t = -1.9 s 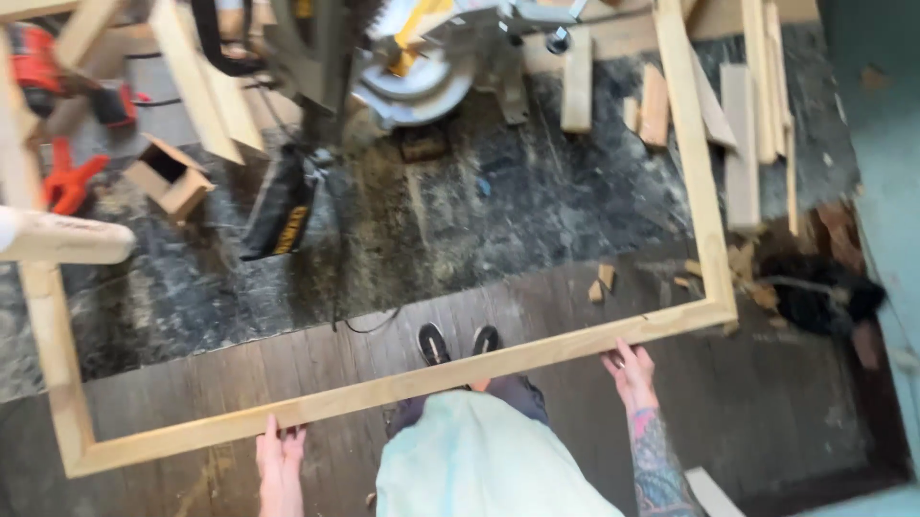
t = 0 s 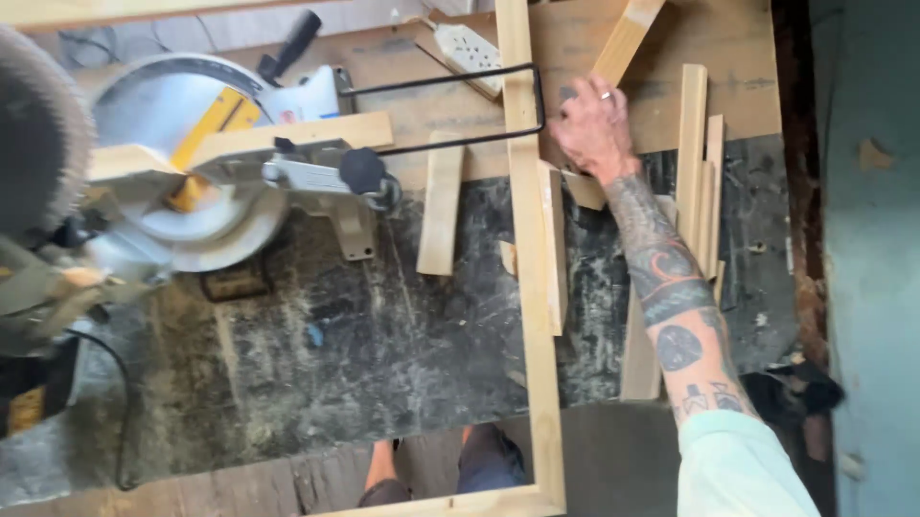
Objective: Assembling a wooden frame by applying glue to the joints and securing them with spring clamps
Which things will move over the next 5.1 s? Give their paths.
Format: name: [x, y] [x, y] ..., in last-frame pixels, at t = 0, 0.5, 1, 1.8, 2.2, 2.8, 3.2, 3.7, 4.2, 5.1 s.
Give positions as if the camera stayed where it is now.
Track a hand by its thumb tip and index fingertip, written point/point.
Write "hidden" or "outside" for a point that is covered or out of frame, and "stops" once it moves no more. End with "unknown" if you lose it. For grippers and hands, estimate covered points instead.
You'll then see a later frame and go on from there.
large rectangular wooden frame: hidden hidden [577, 293] [553, 303] [553, 279] [552, 275] [549, 279] [548, 299] [554, 297] [537, 300]
yellowish wood strip with pale patch: [627, 43] [653, 49] [653, 49] [653, 49] [653, 49] [653, 49] [653, 49] [653, 49] [653, 49] [659, 76]
orange-brown wood strip: hidden [628, 68] [628, 68] [628, 68] [628, 68] [628, 68] [628, 68] [628, 68] [628, 68] [634, 93]
pale pinkish mitered wood strip: [555, 251] [555, 251] [555, 251] [580, 218] [608, 93] [556, 52] [569, 74] stops
short reddish wood offcut: [527, 255] [527, 255] [527, 255] [527, 255] [527, 255] [527, 255] [527, 255] [527, 255] [527, 255] [556, 390]
right hand: [565, 113]/[575, 113] [482, 40]/[486, 18] [502, 31]/[507, 25] [574, 267]/[597, 246] [609, 152]/[634, 117] [539, 69]/[573, 24] [634, 127]/[647, 107] [578, 190]/[577, 186] [552, 249]/[566, 205] [593, 385]/[593, 375]

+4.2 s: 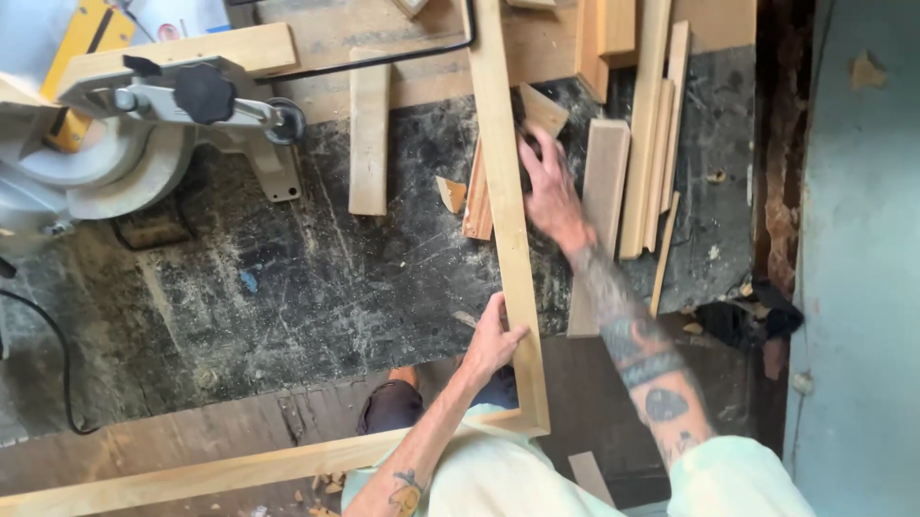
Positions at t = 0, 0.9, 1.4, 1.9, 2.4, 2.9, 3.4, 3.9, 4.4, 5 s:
large rectangular wooden frame: [510, 237] [498, 240] [503, 243] [199, 427] [199, 427] [199, 427] [199, 427] [119, 444] [100, 456] [108, 447]
yellowish wood strip with pale patch: [618, 29] [618, 8] outside [650, 103] outside outside outside outside outside outside
orange-brown wood strip: [589, 50] [589, 29] [589, 17] [647, 148] outside outside outside outside outside outside
short reddish wood offcut: [479, 198] [513, 329] [531, 321] [531, 321] hidden hidden hidden hidden hidden hidden
left hand: [529, 328]/[517, 294] [513, 318]/[506, 293] [506, 329]/[493, 300] [312, 478]/[301, 467] outside outside outside outside outside outside
right hand: [497, 186]/[512, 137] [544, 325]/[545, 314] [579, 17]/outside [638, 93]/[666, 93] outside outside outside outside outside outside

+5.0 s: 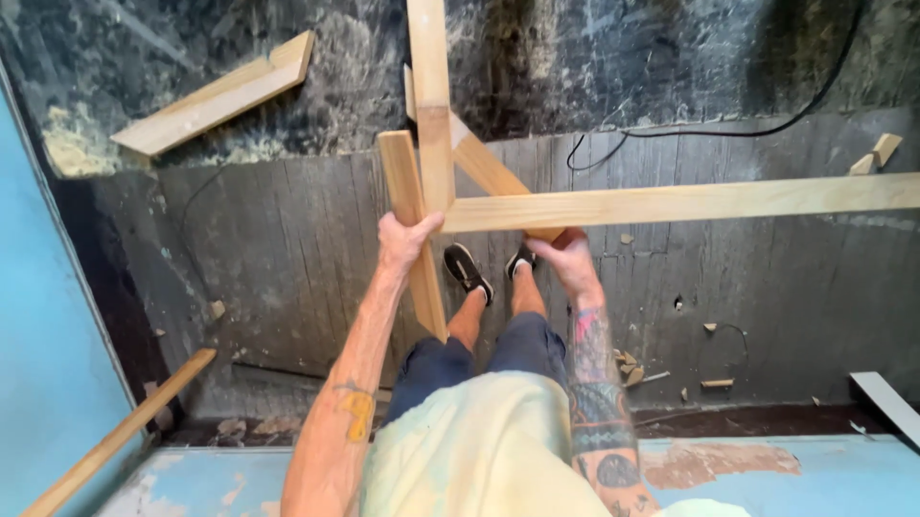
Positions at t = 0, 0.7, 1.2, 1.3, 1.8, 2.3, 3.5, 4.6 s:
large rectangular wooden frame: [676, 203] [737, 193] [737, 193] [693, 195] [672, 158] [684, 115] [757, 99] [691, 199]
yellowish wood strip with pale patch: [482, 165] [461, 174] [461, 174] [461, 174] [461, 174] [461, 174] [461, 174] [478, 155]
orange-brown wood strip: [413, 237] [324, 58] outside outside outside outside hidden hidden
left hand: [441, 215]/[414, 215] [381, 40]/[357, 54] outside outside outside outside outside [445, 191]/[436, 178]
right hand: [523, 245]/[542, 206] [413, 199]/[406, 147] outside outside outside outside [383, 177]/[387, 182] [537, 234]/[556, 220]

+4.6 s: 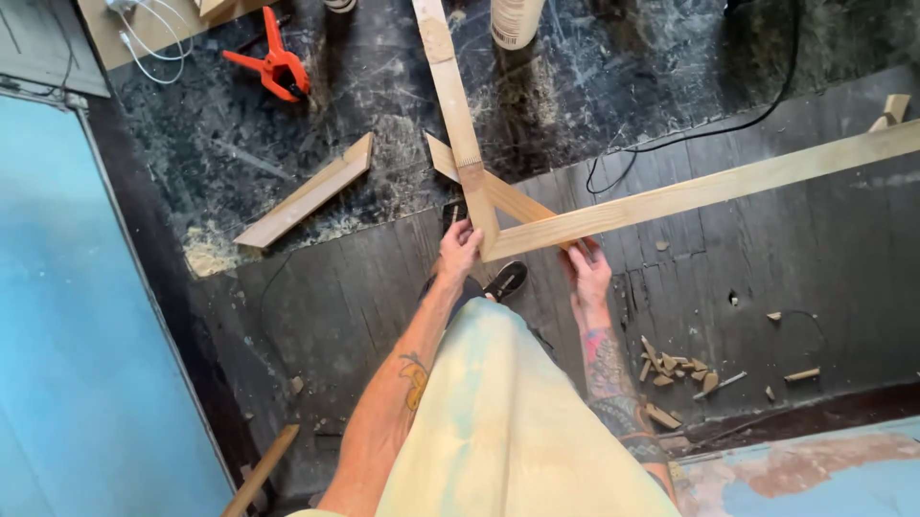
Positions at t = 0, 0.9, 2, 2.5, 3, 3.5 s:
large rectangular wooden frame: [704, 188] [765, 134] stops
mitered pine brace: [308, 194] [311, 200] [530, 140] [534, 134] [536, 155] [534, 165]
left hand: [482, 229]/[472, 221] [314, 217]/[306, 188] [453, 114]/[476, 77] [464, 100]/[481, 100] [453, 126]/[473, 121] [457, 132]/[471, 124]
right hand: [570, 247]/[584, 233] [543, 248]/[543, 268] [557, 149]/[549, 135] [554, 139]/[549, 129] [579, 165]/[574, 163] [605, 178]/[591, 177]

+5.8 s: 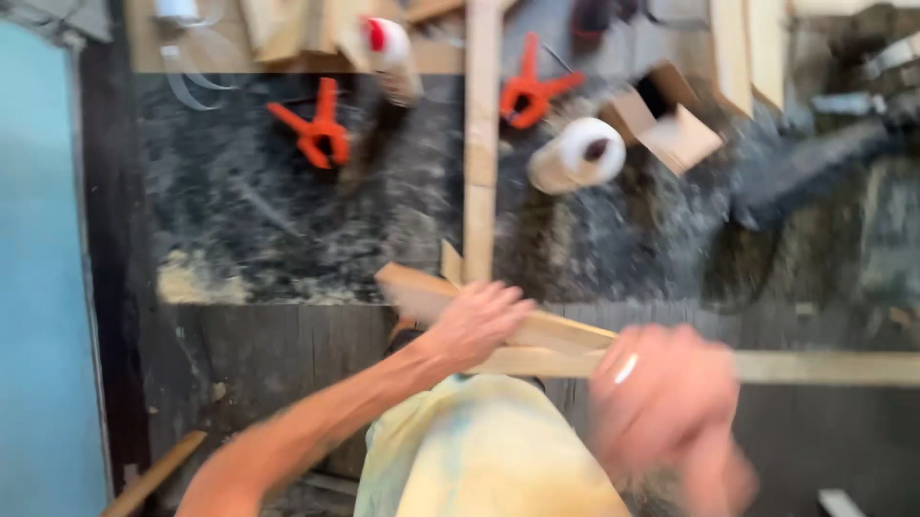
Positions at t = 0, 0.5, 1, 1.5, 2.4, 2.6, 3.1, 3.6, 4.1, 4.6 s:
glue bottle with red nozzle: [392, 60] [398, 64] [440, 343] [66, 391] [8, 318] [52, 313] [180, 288] [210, 262] outside outside
mitered pine brace: [489, 313] [208, 349] [257, 298] [257, 297] [214, 345] [214, 349] [220, 356] [201, 351] [178, 214] [226, 238]
left hand: [508, 334]/[526, 311] [220, 376]/[203, 382] [260, 325]/[240, 313] [260, 323]/[248, 302] [216, 373]/[208, 358] [214, 378]/[207, 363] [218, 387]/[209, 374] [192, 390]/[198, 373] [109, 172]/[197, 171] [181, 179]/[237, 196]
right hand: [660, 429]/[621, 422] [465, 82]/[407, 61] [439, 211]/[461, 186] [362, 290]/[409, 238] [284, 268]/[326, 204] [298, 265]/[339, 207] [318, 271]/[423, 195] [325, 242]/[436, 185] outside/[14, 327] outside/[0, 363]

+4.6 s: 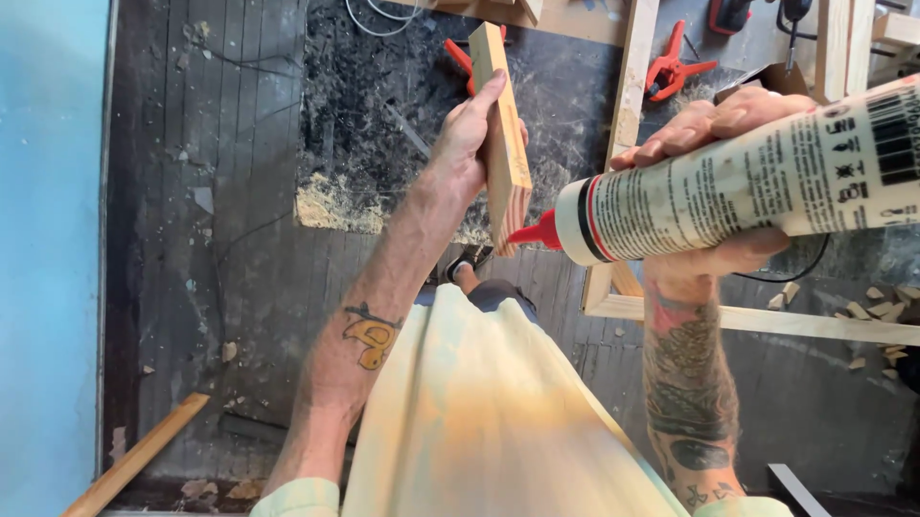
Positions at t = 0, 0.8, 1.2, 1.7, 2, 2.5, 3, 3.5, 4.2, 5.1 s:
glue bottle with red nozzle: [740, 184] [722, 183] [717, 164] [762, 86] [635, 40] [579, 93] [569, 93] stops
mitered pine brace: [500, 136] [506, 138] [503, 138] [501, 140] [407, 153] [389, 170] [408, 138] [456, 144] [482, 126] [484, 138]
left hand: [503, 71]/[510, 101] [507, 69]/[512, 99] [505, 74]/[511, 104] [497, 76]/[507, 101] [393, 96]/[410, 117] [369, 113]/[384, 136] [392, 76]/[405, 96] [461, 82]/[462, 104] [481, 62]/[502, 79] [490, 69]/[500, 79]
right hand: [767, 246]/[730, 130] [745, 262]/[719, 137] [748, 238]/[734, 112] [854, 84]/[779, 8] [599, 72]/[617, 55] [544, 113]/[551, 107] [530, 119]/[531, 118] [523, 239]/[486, 203] [530, 279]/[472, 243] [553, 224]/[488, 218]

